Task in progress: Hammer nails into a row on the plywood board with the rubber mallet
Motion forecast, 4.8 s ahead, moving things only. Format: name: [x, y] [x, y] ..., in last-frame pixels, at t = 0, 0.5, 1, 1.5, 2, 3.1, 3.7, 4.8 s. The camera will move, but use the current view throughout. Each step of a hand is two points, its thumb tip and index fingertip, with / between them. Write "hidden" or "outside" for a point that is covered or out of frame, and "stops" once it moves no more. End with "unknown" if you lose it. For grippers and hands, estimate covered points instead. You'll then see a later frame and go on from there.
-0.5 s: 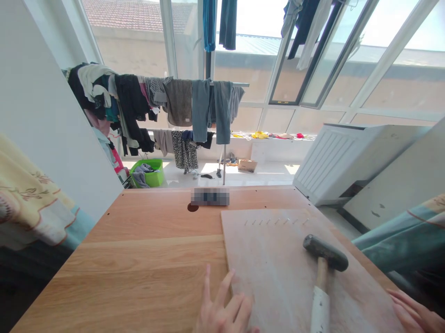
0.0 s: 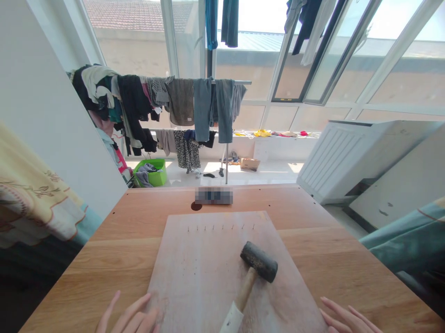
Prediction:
rubber mallet: [248, 285] [249, 281] [273, 265] [264, 270] stops
plywood board: [255, 268] [222, 269] stops

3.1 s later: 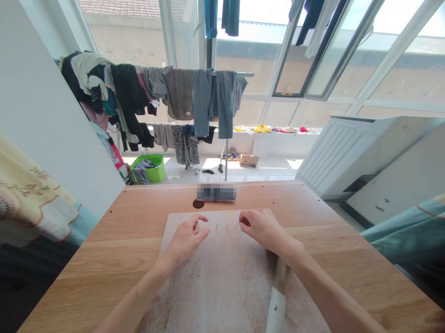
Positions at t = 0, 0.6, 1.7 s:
left hand: [210, 227]/[208, 226] [206, 212]/[203, 225] [227, 235]/[222, 243]
right hand: [241, 222]/[244, 228] [227, 225]/[231, 229] [225, 245]/[225, 255]

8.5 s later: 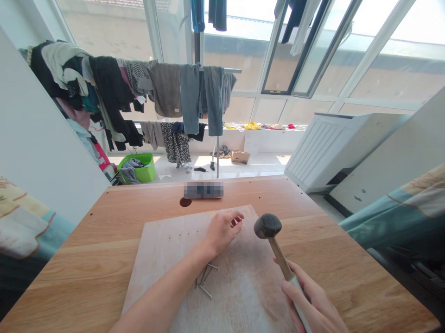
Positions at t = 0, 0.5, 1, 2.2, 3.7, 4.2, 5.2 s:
rubber mallet: [279, 254] [265, 240] [264, 240] [267, 243] [267, 243] [249, 245] [264, 246]
left hand: [240, 224]/[245, 222] [240, 224]/[245, 221] [240, 225]/[245, 216] [220, 262]/[220, 264] [229, 225]/[230, 224] [228, 225]/[231, 219] [209, 248]/[212, 250]
right hand: [281, 275]/[275, 261] [263, 253]/[256, 245] [263, 256]/[257, 243] [264, 258]/[260, 246] [264, 259]/[258, 247] [248, 261]/[246, 251] [262, 263]/[256, 251]

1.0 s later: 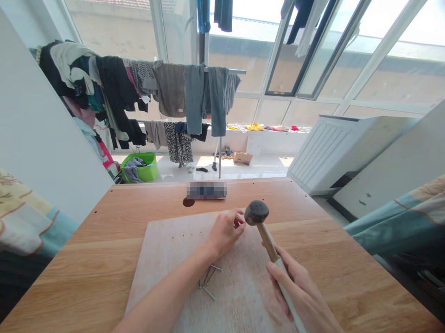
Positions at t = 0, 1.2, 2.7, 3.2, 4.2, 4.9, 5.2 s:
rubber mallet: [268, 242] [270, 246] [270, 246] [253, 247] [268, 248] [267, 248] [257, 248]
steel nail: hidden hidden hidden hidden [215, 244] [220, 225] [220, 224]
left hand: [243, 226]/[249, 217] [223, 263]/[223, 266] [232, 226]/[233, 226] [231, 226]/[234, 220] [212, 249]/[215, 251] [221, 228]/[224, 228] [220, 227]/[223, 223]
right hand: [267, 258]/[261, 245] [268, 261]/[263, 249] [267, 261]/[261, 249] [252, 263]/[249, 253] [265, 265]/[259, 253] [265, 267]/[259, 253] [254, 265]/[251, 252]

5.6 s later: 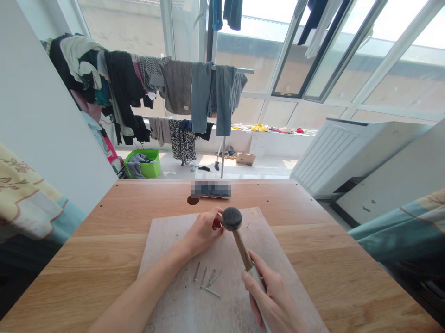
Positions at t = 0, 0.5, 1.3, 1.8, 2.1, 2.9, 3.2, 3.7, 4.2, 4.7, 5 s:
rubber mallet: [243, 252] [254, 251] [257, 253] [255, 251] [255, 252] [250, 248] [234, 252] [245, 263] [248, 263] stops
left hand: [222, 229]/[228, 221] [217, 229]/[216, 225] [199, 267]/[198, 277] [216, 226]/[219, 226] [213, 228]/[217, 228] [213, 229]/[217, 224] [213, 230]/[219, 221] [203, 239]/[208, 234] [208, 294]/[220, 282] [208, 277]/[211, 279] [201, 239]/[209, 234]
right hand: [243, 269]/[239, 254] [252, 268]/[246, 254] [254, 269]/[250, 256] [255, 269]/[248, 256] [253, 269]/[250, 256] [248, 266]/[243, 251] [233, 272]/[230, 256] [245, 288]/[243, 268] unknown

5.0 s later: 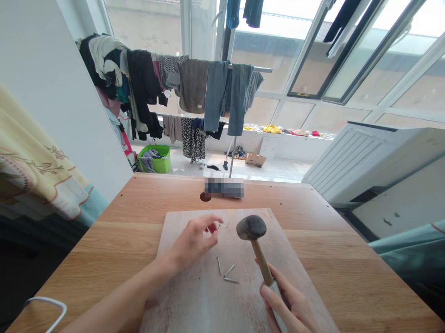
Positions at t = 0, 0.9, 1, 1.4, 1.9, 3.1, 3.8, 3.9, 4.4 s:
rubber mallet: [261, 260] [244, 247] [243, 247] [238, 251] [255, 247] [262, 271] [231, 243] [227, 241] [226, 243]
steel nail: [219, 265] [219, 265] [219, 265] [219, 265] [219, 265] [210, 227] [208, 223] stops
left hand: [215, 235]/[223, 230] [217, 226]/[222, 224] [217, 227]/[222, 221] [215, 228]/[221, 218] [213, 265]/[220, 262] [208, 229]/[212, 234] [209, 229]/[213, 218] stops
right hand: [262, 282]/[256, 265] [243, 263]/[235, 247] [241, 264]/[234, 248] [237, 269]/[231, 252] [251, 258]/[248, 259] [262, 282]/[252, 270] [225, 240]/[221, 242] [220, 239]/[216, 241] [219, 243]/[215, 242]

